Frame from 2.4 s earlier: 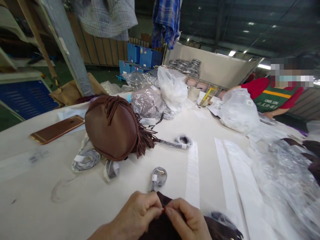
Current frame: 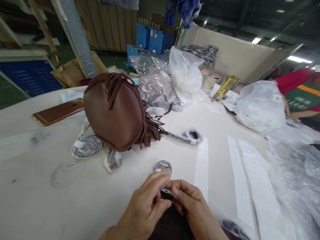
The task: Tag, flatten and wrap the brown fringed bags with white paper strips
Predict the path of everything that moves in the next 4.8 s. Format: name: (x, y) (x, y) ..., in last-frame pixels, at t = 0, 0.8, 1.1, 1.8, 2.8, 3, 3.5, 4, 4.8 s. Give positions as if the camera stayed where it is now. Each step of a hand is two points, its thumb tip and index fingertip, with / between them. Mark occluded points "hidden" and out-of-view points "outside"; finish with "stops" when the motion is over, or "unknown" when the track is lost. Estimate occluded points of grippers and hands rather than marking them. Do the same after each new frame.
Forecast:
dark brown fringed bag: (175, 227) (175, 227) (175, 227) (172, 229) (167, 231) (166, 231) (165, 230) stops
left hand: (164, 195)/(169, 178) (165, 189)/(163, 206) (164, 191)/(163, 201) (157, 178)/(154, 184) stops
right hand: (171, 187)/(169, 195) (172, 193)/(168, 204) (169, 195)/(166, 199) (173, 192)/(170, 198) (168, 194)/(163, 198) (168, 193)/(164, 199) (168, 192)/(162, 198) (166, 194)/(160, 198) (165, 194)/(160, 199)

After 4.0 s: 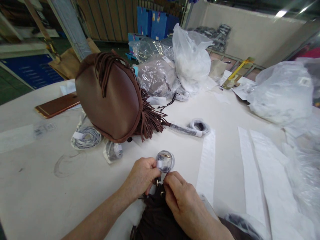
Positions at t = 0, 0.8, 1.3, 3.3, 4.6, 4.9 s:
dark brown fringed bag: (165, 221) (164, 220) (165, 219) (204, 217) (166, 221) (166, 222)
hang tag in clear sleeve: (208, 208) hidden hidden (199, 193) (198, 198) (195, 194)
left hand: (160, 172)/(157, 176) (158, 171)/(157, 175) (154, 170)/(154, 176) (165, 170)/(160, 179) (146, 184)/(152, 188) (147, 187)/(154, 186)
right hand: (168, 187)/(162, 190) (167, 186)/(161, 191) (169, 186)/(166, 191) (158, 188)/(157, 180) (159, 179)/(159, 184) (161, 179)/(158, 186)

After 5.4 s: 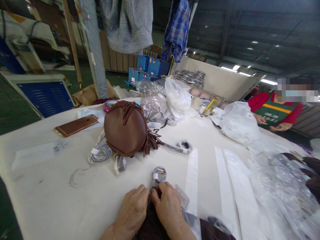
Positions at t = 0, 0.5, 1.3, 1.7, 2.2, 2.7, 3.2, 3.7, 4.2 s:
dark brown fringed bag: (162, 228) (165, 238) (169, 235) (187, 233) outside outside stops
hang tag in clear sleeve: (182, 197) (182, 198) (181, 197) (179, 200) (183, 201) (183, 200) (183, 199) (183, 200) (177, 192)
left hand: (144, 193)/(148, 201) (144, 194)/(146, 202) (146, 195)/(149, 199) (133, 186)/(136, 191) (149, 183)/(146, 188) (155, 191)/(150, 181) (157, 188)/(155, 184) (157, 191)/(155, 185) (152, 197)/(157, 190)
right hand: (157, 190)/(155, 195) (156, 190)/(154, 194) (155, 191)/(154, 190) (159, 192)/(156, 192) (155, 192)/(150, 191) (159, 191)/(153, 191) (160, 192)/(154, 190) (161, 192)/(156, 192) (181, 197)/(173, 183)

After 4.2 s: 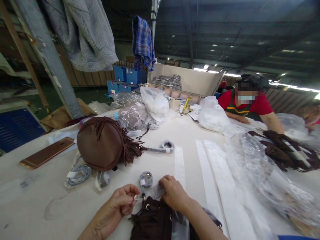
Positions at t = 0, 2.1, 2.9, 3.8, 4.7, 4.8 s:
dark brown fringed bag: (167, 221) (167, 221) outside hidden (184, 222) (183, 222)
hang tag in clear sleeve: (159, 191) (122, 222) hidden (117, 214) stops
coiled strap in plastic wrap: (146, 179) (146, 179) (146, 179) (157, 205) (160, 216) (163, 217)
left hand: (133, 201)/(139, 194) (117, 221)/(119, 216) (112, 206)/(111, 203) (150, 211)/(151, 206) (152, 230)/(159, 225) (152, 233)/(159, 230)
right hand: (167, 195)/(159, 184) (136, 216)/(133, 229) (152, 213)/(147, 204) unknown

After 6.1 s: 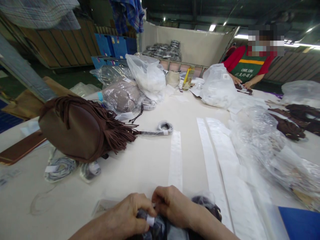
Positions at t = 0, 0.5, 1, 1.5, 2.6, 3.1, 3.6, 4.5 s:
dark brown fringed bag: (178, 230) (178, 229) (176, 224) (174, 223) (174, 223) (175, 223) (180, 224) (184, 230)
left hand: (142, 230)/(154, 220) (146, 235)/(155, 227) outside/(159, 236) outside/(150, 230) (149, 233)/(141, 233) (146, 234)/(143, 231) (151, 221)/(150, 224) (164, 204)/(163, 214)

